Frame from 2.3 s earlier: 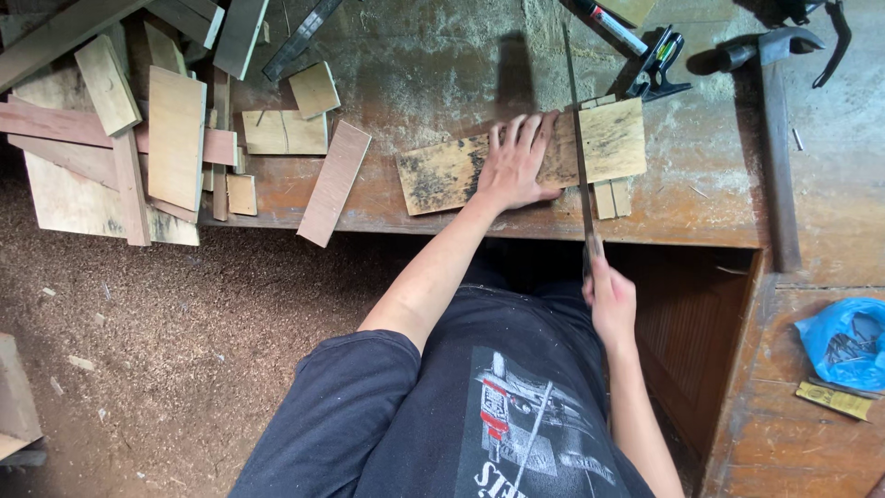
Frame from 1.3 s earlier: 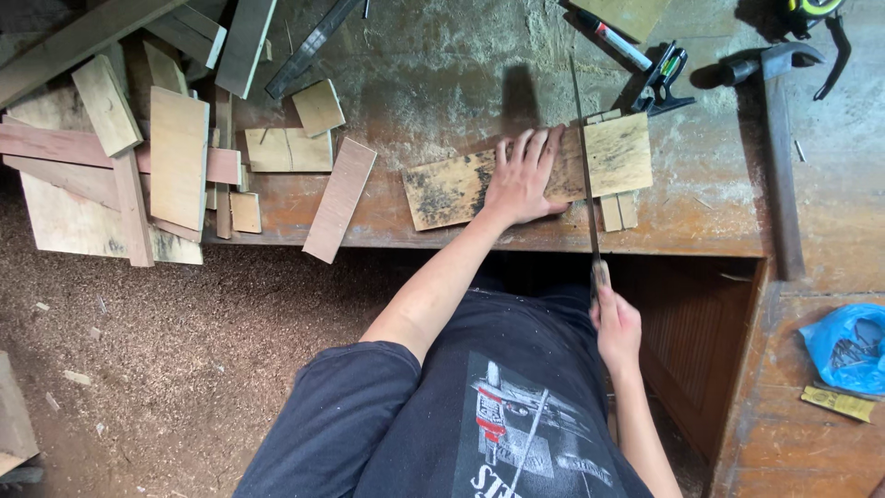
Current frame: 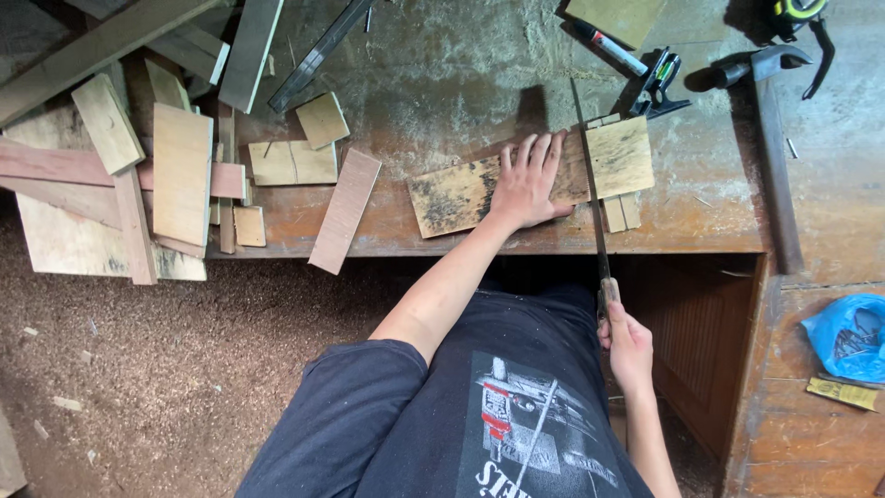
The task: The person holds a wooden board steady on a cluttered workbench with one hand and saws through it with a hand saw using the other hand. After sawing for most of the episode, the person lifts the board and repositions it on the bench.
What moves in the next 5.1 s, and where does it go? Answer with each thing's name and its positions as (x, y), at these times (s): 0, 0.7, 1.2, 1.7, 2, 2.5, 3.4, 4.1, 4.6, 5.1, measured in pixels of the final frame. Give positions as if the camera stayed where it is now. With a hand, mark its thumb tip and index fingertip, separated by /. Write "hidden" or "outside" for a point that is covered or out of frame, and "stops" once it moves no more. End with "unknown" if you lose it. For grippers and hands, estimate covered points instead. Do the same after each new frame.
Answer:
hand saw: (597, 221) (598, 189) (594, 180) (588, 189) (586, 224) (583, 219) (584, 219) (577, 177) (577, 167) (583, 205)
left hand: (568, 212)/(556, 133) (573, 214)/(559, 141) (574, 214)/(560, 134) (563, 219)/(558, 140) (556, 209)/(546, 132) (554, 203)/(541, 126) stops
right hand: (615, 302)/(601, 332) (617, 269)/(601, 301) (611, 257)/(595, 288) (610, 272)/(596, 302) (607, 302)/(596, 331) (605, 298)/(595, 329) (605, 296)/(594, 326) (596, 264)/(586, 293) (601, 252)/(591, 284) (603, 286)/(593, 316)

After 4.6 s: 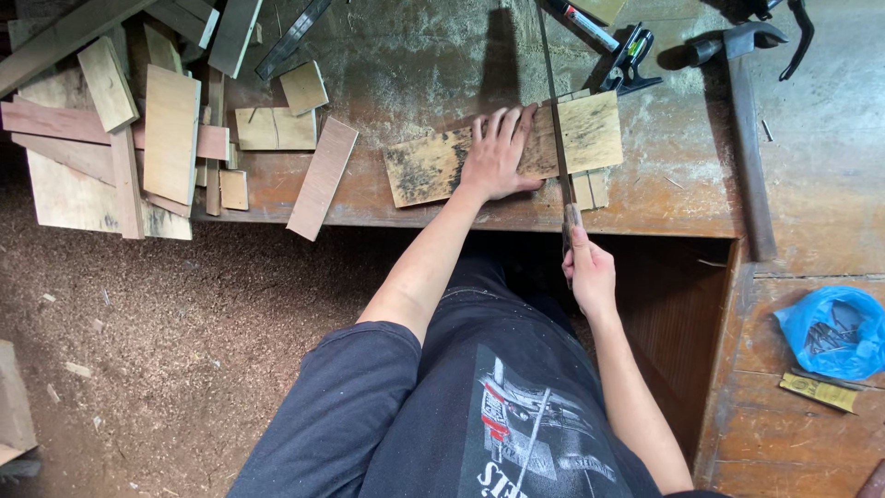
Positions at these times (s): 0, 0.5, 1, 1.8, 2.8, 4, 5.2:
hand saw: (560, 149) (564, 188) (568, 213) (566, 163) (566, 167) (571, 204) (567, 159)
right hand: (580, 236)/(569, 268) (579, 269)/(569, 300) (585, 297)/(575, 327) (588, 252)/(576, 284) (586, 256)/(575, 292) (589, 284)/(580, 321) (586, 242)/(576, 279)

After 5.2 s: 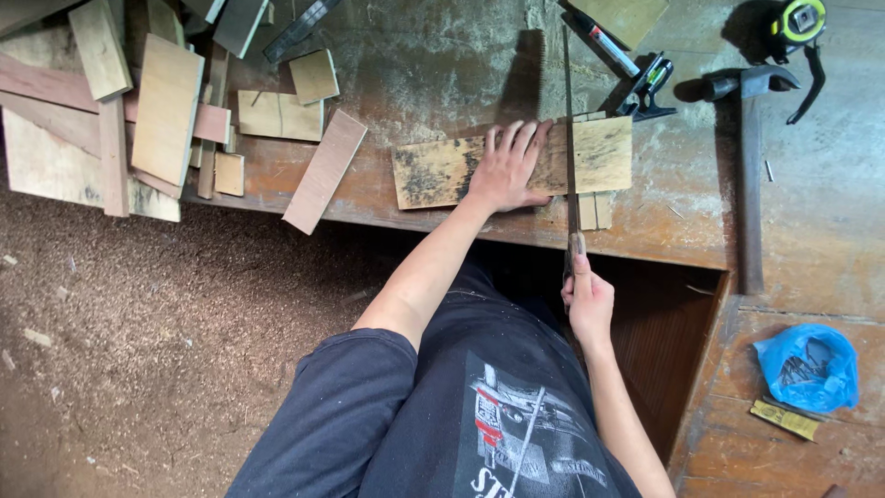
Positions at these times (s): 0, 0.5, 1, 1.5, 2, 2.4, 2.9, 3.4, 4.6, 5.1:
hand saw: (571, 174) (571, 170) (570, 168) (569, 164) (571, 165) (570, 205) (572, 212) (572, 213) (572, 168) (574, 168)
right hand: (582, 258)/(568, 293) (582, 256)/(570, 291) (582, 248)/(568, 280) (580, 251)/(567, 283) (580, 251)/(569, 285) (581, 288)/(568, 321) (584, 292)/(571, 326) (588, 296)/(574, 329) (586, 250)/(573, 285) (588, 251)/(575, 286)

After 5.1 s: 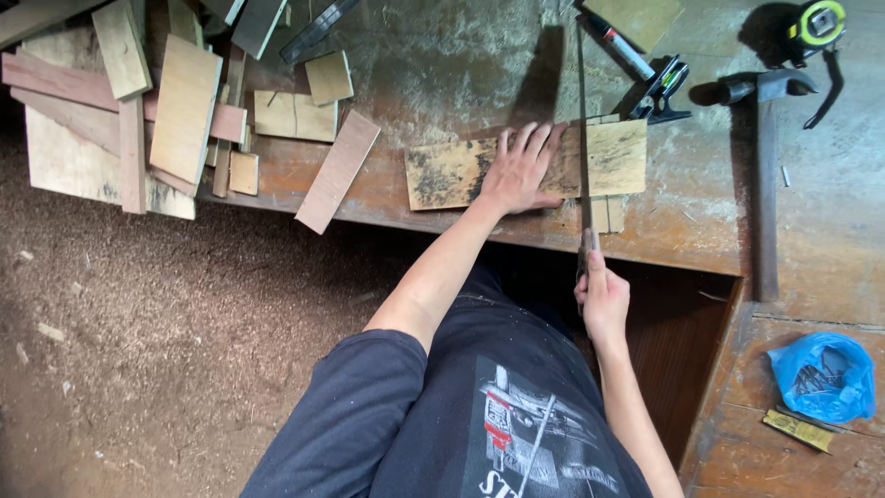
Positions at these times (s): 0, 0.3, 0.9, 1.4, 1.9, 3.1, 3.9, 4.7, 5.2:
hand saw: (585, 172) (584, 205) (586, 195) (589, 171) (593, 158) (591, 198) (578, 169) (579, 196) (580, 181)
right hand: (598, 255)/(585, 290) (594, 294)/(581, 327) (602, 276)/(586, 314) (605, 249)/(589, 285) (607, 239)/(595, 275) (607, 284)/(591, 321) (593, 249)/(579, 285) (597, 276)/(583, 314) (597, 259)/(584, 298)

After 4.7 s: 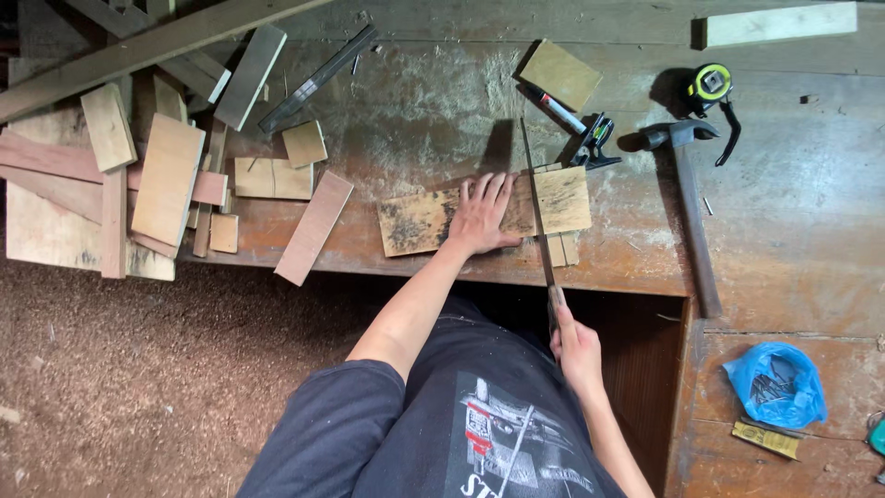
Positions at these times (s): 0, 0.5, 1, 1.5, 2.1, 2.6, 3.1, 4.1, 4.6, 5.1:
hand saw: (541, 235) (539, 221) (538, 214) (542, 217) (539, 208) (539, 221) (538, 218) (545, 252) (538, 216) (540, 215)
right hand: (565, 308)/(556, 345) (563, 292)/(555, 330) (560, 284)/(551, 320) (562, 285)/(554, 323) (558, 283)/(551, 320) (557, 296)/(549, 334) (555, 295)/(548, 332) (564, 327)/(558, 363) (559, 287)/(549, 323) (557, 286)/(548, 320)

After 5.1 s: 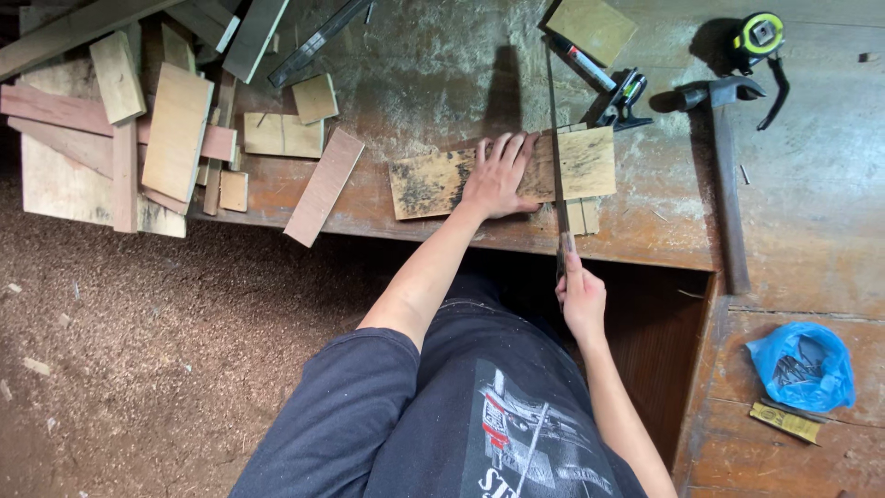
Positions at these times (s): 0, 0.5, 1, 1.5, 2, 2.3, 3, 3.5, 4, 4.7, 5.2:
hand saw: (559, 183) (558, 183) (561, 186) (561, 202) (565, 232) (610, 212) (611, 208) (553, 208) (558, 212) (555, 219) (552, 197)
wooden board with one dark-stained face: (502, 173) (505, 177) (506, 181) (506, 178) (505, 176) (499, 189) (493, 206) (495, 192) (494, 185) stops
left hand: (535, 209)/(524, 140) (537, 216)/(529, 140) (537, 219)/(532, 143) (537, 216)/(525, 152) (550, 219)/(532, 132) (550, 190)/(542, 156) (530, 239)/(535, 204) (534, 228)/(520, 156) (530, 221)/(519, 145) stops
right hand: (572, 258)/(562, 292) (569, 266)/(558, 294) (569, 269)/(557, 295) (571, 283)/(558, 312) (577, 318)/(565, 345) (603, 319)/(584, 342) (605, 310)/(587, 335) (570, 288)/(561, 317) (576, 286)/(568, 320) (569, 297)/(562, 328) (568, 277)/(561, 311)

